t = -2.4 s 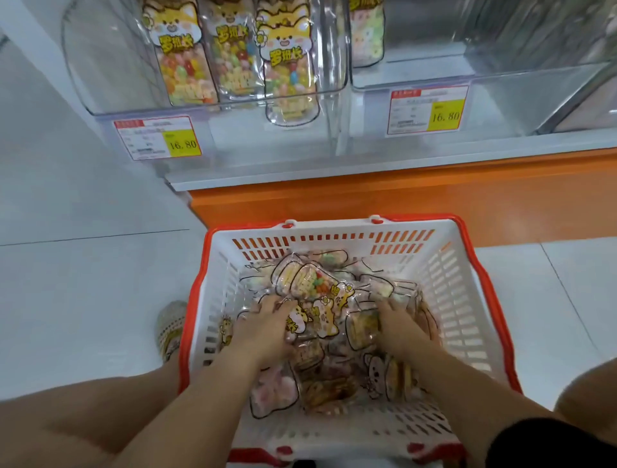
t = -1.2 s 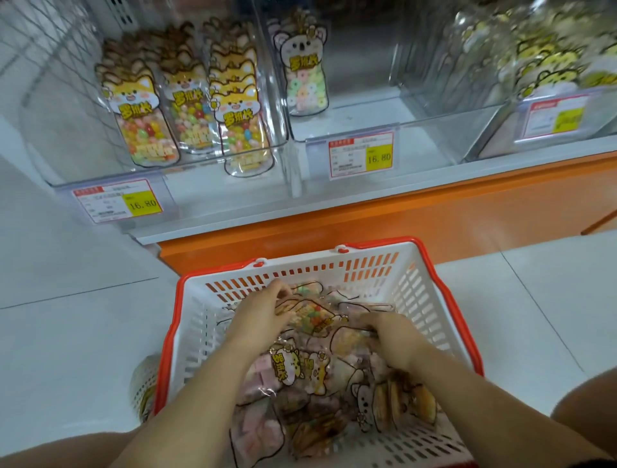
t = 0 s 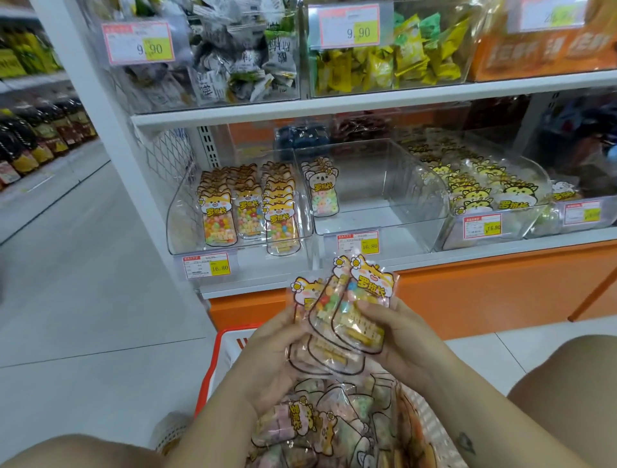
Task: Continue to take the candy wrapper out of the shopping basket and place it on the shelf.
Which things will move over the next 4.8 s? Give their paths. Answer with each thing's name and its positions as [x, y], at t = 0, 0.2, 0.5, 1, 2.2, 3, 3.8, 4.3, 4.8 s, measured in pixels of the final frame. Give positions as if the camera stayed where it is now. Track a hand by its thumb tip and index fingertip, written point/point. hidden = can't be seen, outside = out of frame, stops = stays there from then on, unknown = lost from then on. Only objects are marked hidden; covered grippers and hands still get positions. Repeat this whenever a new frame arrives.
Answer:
bunch of jelly bean packets: [345, 311] [342, 309] [345, 308] [318, 300] [247, 229] [257, 228] [256, 231] stops
left hand: [318, 328]/[327, 310] [312, 324]/[317, 308] [329, 342]/[328, 315] [296, 296]/[286, 278] [251, 244]/[232, 228] [235, 229]/[232, 226] [234, 242]/[229, 225] [252, 234]/[229, 212] [253, 225]/[224, 202]
right hand: [356, 312]/[352, 295] [361, 309]/[359, 291] [347, 303]/[362, 279] [311, 305]/[315, 276] [282, 254]/[279, 253] [282, 229]/[279, 226] [287, 243]/[286, 239] [260, 247]/[266, 238] [265, 233]/[271, 224]

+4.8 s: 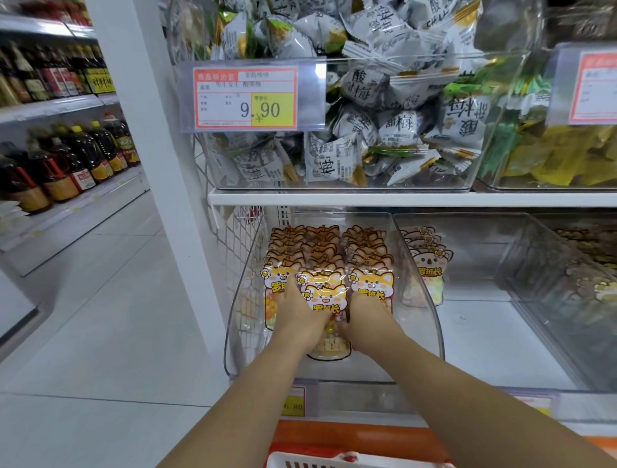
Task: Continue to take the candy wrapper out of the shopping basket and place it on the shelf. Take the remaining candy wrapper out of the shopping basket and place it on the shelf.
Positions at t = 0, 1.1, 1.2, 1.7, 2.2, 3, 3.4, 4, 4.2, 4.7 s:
left hand: [328, 312]/[294, 272] [304, 336]/[292, 268] [299, 331]/[294, 265] [301, 332]/[295, 266] [360, 442]/[371, 398] outside outside outside outside outside
right hand: [341, 320]/[347, 305] [336, 324]/[354, 327] [333, 326]/[350, 328] [331, 329]/[352, 331] outside/[373, 432] outside outside outside outside outside

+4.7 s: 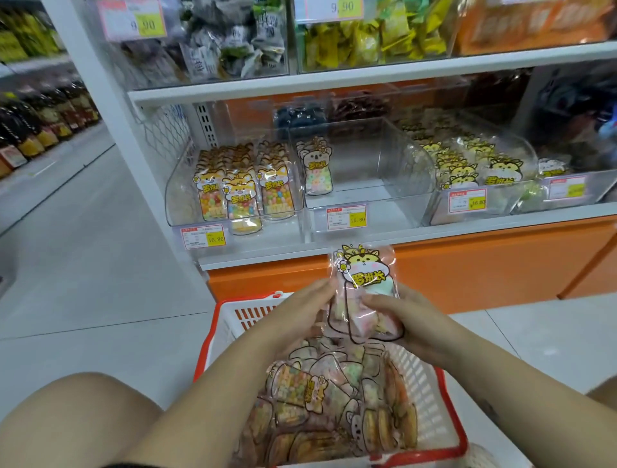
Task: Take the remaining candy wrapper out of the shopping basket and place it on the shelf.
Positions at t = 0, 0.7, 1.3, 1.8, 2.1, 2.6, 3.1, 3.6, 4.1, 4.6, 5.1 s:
pink and yellow marshmallow packet: [345, 297] [306, 339] [336, 319] [401, 263] [450, 246] [369, 311] [413, 266] [465, 195] [573, 114] [560, 123] [544, 145]
pink and green marshmallow packet: [370, 292] [327, 332] [373, 315] [437, 263] [486, 244] [401, 306] [450, 262] [496, 203] [606, 128] [588, 134] [574, 152]
pastel marshmallow packet: hidden hidden [297, 342] [366, 279] [408, 262] [342, 311] [361, 271] [452, 180] [521, 128] [525, 137] [520, 155]
left hand: [341, 282]/[346, 281] [232, 384]/[241, 382] [302, 317]/[304, 313] [367, 254]/[374, 256] [387, 251]/[398, 245] [343, 293]/[354, 318] [350, 271]/[342, 256] [447, 193]/[447, 183] [494, 136]/[507, 120] [499, 139]/[500, 122] [498, 160]/[500, 141]
right hand: [361, 302]/[354, 293] [317, 338]/[335, 341] [368, 329]/[361, 326] [428, 282]/[414, 266] [463, 264]/[450, 254] [399, 320]/[404, 322] [436, 275]/[430, 268] [478, 212]/[472, 205] [582, 135]/[595, 132] [565, 138]/[566, 138] [553, 158]/[558, 156]

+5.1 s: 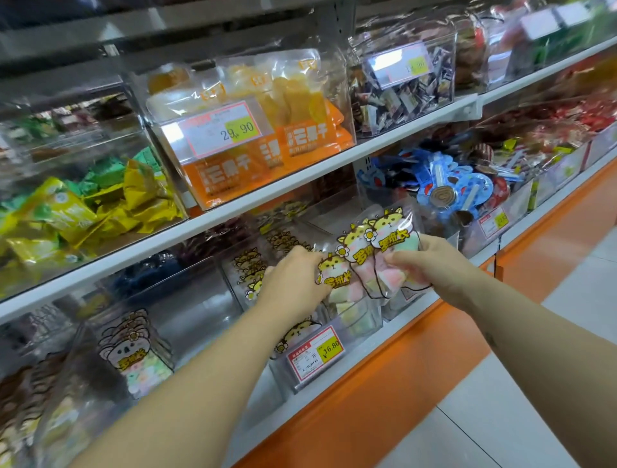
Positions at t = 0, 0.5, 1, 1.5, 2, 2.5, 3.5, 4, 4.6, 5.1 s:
pink and yellow marshmallow packet: [361, 259] [354, 252] [345, 251] [330, 278] [352, 286] [351, 290] [356, 291] [331, 291] stops
pink and green marshmallow packet: [397, 249] [392, 246] [382, 253] [361, 271] [391, 257] [388, 253] [380, 250] [347, 249] [300, 290] [284, 313]
pastel marshmallow packet: [339, 285] [349, 299] [357, 315] [357, 315] [357, 315] [357, 315] [357, 315] [357, 315] hidden hidden
left hand: [333, 282]/[327, 256] [336, 295]/[328, 288] [350, 299]/[320, 254] [348, 287]/[338, 259] [336, 282]/[338, 262] [336, 290]/[336, 286] [341, 291]/[340, 287] [305, 330]/[301, 296] [297, 338]/[290, 298] [281, 318]/[279, 302]
right hand: [383, 262]/[387, 256] [376, 259]/[375, 255] [374, 268]/[377, 262] [367, 286]/[389, 279] [384, 269]/[394, 267] [384, 267]/[386, 262] [375, 267]/[379, 261] [348, 272]/[342, 265] [312, 306]/[299, 286] [292, 325]/[282, 310]

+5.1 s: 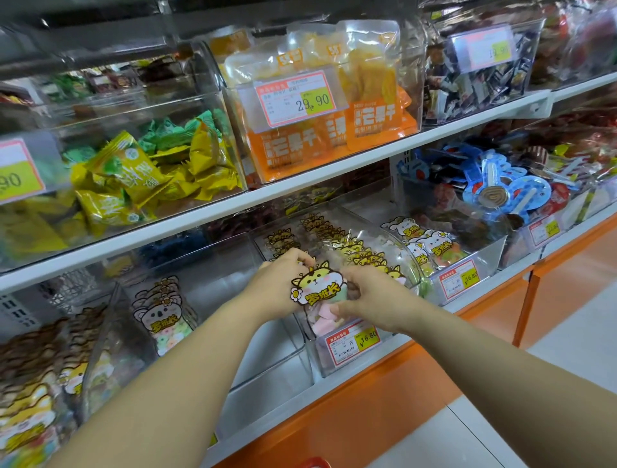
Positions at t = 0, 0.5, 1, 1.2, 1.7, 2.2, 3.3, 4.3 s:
pink and green marshmallow packet: [323, 297] [323, 301] [329, 314] [332, 311] [342, 308] [349, 305] [328, 336] [328, 336]
left hand: [315, 301]/[313, 285] [317, 299]/[317, 290] [322, 300]/[317, 303] [335, 302]/[326, 290] [317, 328]/[320, 336] [342, 320]/[328, 334] outside outside
right hand: [331, 310]/[325, 294] [331, 286]/[310, 268] [356, 295]/[343, 292] [348, 297]/[339, 290] [342, 290]/[338, 296] [340, 297]/[337, 286] outside outside

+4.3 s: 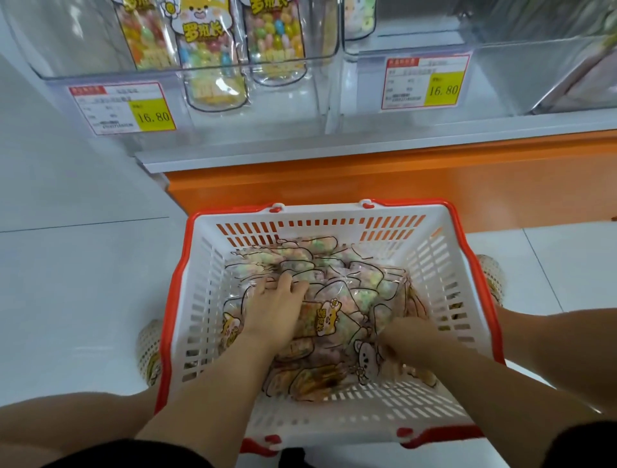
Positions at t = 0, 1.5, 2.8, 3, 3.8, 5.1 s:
second bunch of jelly bean packets: [314, 318] [383, 208] [363, 246] [363, 271] [395, 260] hidden
left hand: [283, 312]/[304, 282] [288, 230]/[296, 208] [301, 238]/[303, 228] [308, 249]/[318, 237] [334, 243]/[333, 233] outside
right hand: [400, 347]/[393, 352] [430, 222]/[407, 201] [400, 263]/[417, 220] [374, 294]/[391, 254] [375, 263]/[358, 238] outside

